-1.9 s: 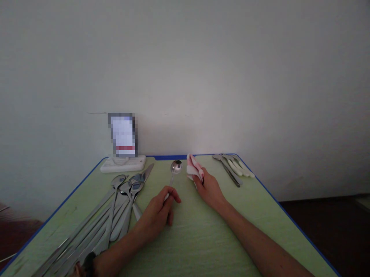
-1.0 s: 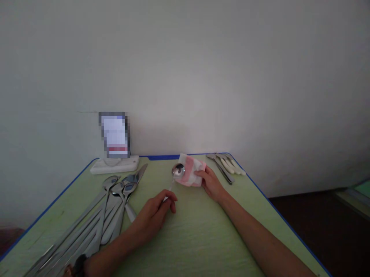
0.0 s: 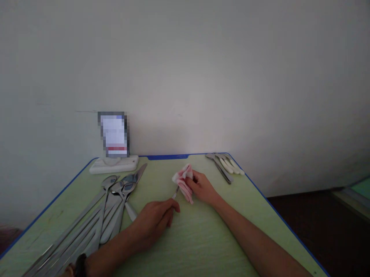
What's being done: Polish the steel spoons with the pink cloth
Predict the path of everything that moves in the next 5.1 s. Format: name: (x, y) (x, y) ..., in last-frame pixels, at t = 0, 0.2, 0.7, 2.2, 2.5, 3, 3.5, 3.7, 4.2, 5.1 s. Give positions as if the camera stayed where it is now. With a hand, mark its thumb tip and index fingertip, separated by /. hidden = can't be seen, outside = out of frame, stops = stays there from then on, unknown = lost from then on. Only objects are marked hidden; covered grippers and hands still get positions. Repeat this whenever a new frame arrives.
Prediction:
steel spoon with round bowl: (175, 194) (177, 191) (180, 186) (181, 186) (181, 187) (181, 188) (182, 188) (179, 189) (173, 179) (178, 180)
pink and white cloth: (184, 182) (185, 179) (193, 171) (191, 176) (191, 176) (190, 176) (190, 176) (188, 176) (182, 170) (184, 171)
left hand: (172, 209)/(179, 213) (174, 208)/(179, 212) (173, 199)/(178, 188) (172, 197)/(177, 197) (173, 197)/(178, 199) (173, 199)/(178, 202) (172, 198)/(178, 202) (173, 198)/(178, 202) (169, 189)/(173, 190) (171, 190)/(175, 191)
right hand: (184, 177)/(179, 179) (185, 175)/(183, 174) (198, 164)/(193, 167) (194, 171)/(189, 169) (192, 172)/(190, 171) (191, 173)/(190, 173) (191, 173)/(190, 173) (190, 173)/(190, 173) (187, 160)/(183, 162) (197, 157)/(186, 162)

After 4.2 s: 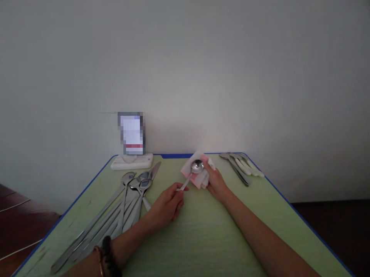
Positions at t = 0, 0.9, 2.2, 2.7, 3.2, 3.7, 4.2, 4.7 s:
right hand: (203, 161)/(198, 162) (213, 157)/(201, 163) (204, 167)/(200, 168) (208, 160)/(199, 167) (207, 159)/(198, 167) (208, 159)/(197, 164) (209, 158)/(199, 163) (219, 157)/(203, 156)

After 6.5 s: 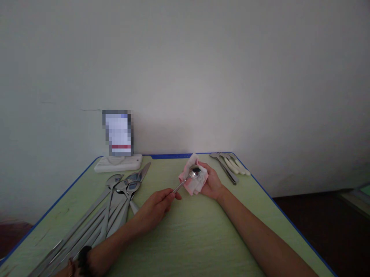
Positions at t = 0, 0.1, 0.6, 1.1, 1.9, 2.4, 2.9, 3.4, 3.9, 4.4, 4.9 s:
steel spoon with round bowl: (184, 182) (183, 182) (181, 184) (181, 185) (180, 178) (180, 178) (178, 176) (180, 177) (180, 178) stops
left hand: (176, 191)/(180, 198) (176, 191)/(180, 197) (176, 191)/(178, 195) (176, 191)/(179, 195) (175, 188)/(178, 192) (174, 189)/(177, 193) (172, 188)/(176, 192) (172, 189)/(176, 194) stops

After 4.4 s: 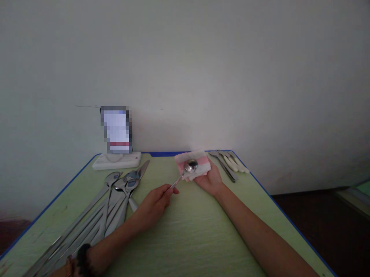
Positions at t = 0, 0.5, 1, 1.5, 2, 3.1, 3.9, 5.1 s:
steel spoon with round bowl: (181, 177) (179, 178) (182, 176) (178, 182) (179, 176) (177, 170) (177, 173) (180, 176)
left hand: (174, 187)/(178, 193) (173, 188)/(177, 193) (173, 188)/(175, 190) (175, 190)/(180, 191) (173, 187)/(177, 180) (176, 193)/(178, 189) (176, 194)/(180, 194) (178, 203)/(182, 205)
right hand: (202, 154)/(193, 155) (194, 159)/(189, 160) (204, 153)/(195, 154) (191, 162)/(188, 161) (196, 156)/(193, 155) (202, 154)/(194, 151) (203, 154)/(193, 152) (197, 157)/(190, 158)

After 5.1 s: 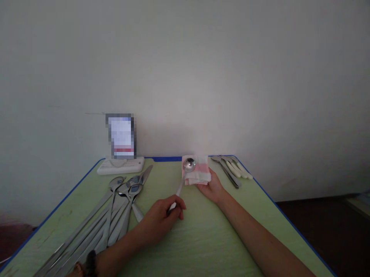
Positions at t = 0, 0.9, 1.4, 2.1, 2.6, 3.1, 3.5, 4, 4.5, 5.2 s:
steel spoon with round bowl: (183, 182) (184, 183) (185, 184) (183, 193) (182, 194) (183, 190) (182, 196) (183, 195) (183, 193) (184, 188)
pink and white cloth: (197, 170) (197, 172) (197, 172) (189, 179) (188, 180) (192, 178) (189, 179) (191, 179) stops
left hand: (181, 209)/(185, 211) (180, 209)/(185, 215) (180, 210)/(185, 215) (183, 213)/(190, 217) (184, 213)/(190, 216) (181, 208)/(188, 208) (181, 210)/(189, 211) (181, 211)/(189, 212) (180, 206)/(187, 208) (180, 206)/(187, 209)
right hand: (199, 163)/(193, 163) (202, 159)/(193, 160) (203, 159)/(193, 162) (188, 173)/(188, 175) (192, 167)/(191, 179) (197, 163)/(190, 172) (188, 173)/(189, 175) (188, 175)/(188, 175) (191, 170)/(188, 174) (197, 163)/(184, 173)

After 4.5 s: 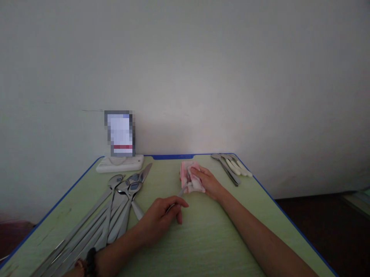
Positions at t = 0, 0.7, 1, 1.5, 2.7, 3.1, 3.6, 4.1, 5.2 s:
left hand: (180, 204)/(187, 206) (180, 204)/(187, 206) (181, 204)/(188, 207) (181, 205)/(188, 208) (180, 203)/(187, 204) (180, 204)/(187, 205) (181, 203)/(187, 204) (179, 199)/(185, 196) (177, 199)/(183, 185)
right hand: (191, 168)/(188, 172) (197, 161)/(184, 170) (196, 161)/(184, 171) (195, 162)/(187, 170) (196, 163)/(191, 166) (202, 157)/(191, 158) (197, 162)/(192, 159) (192, 170)/(190, 169) (190, 168)/(190, 168)

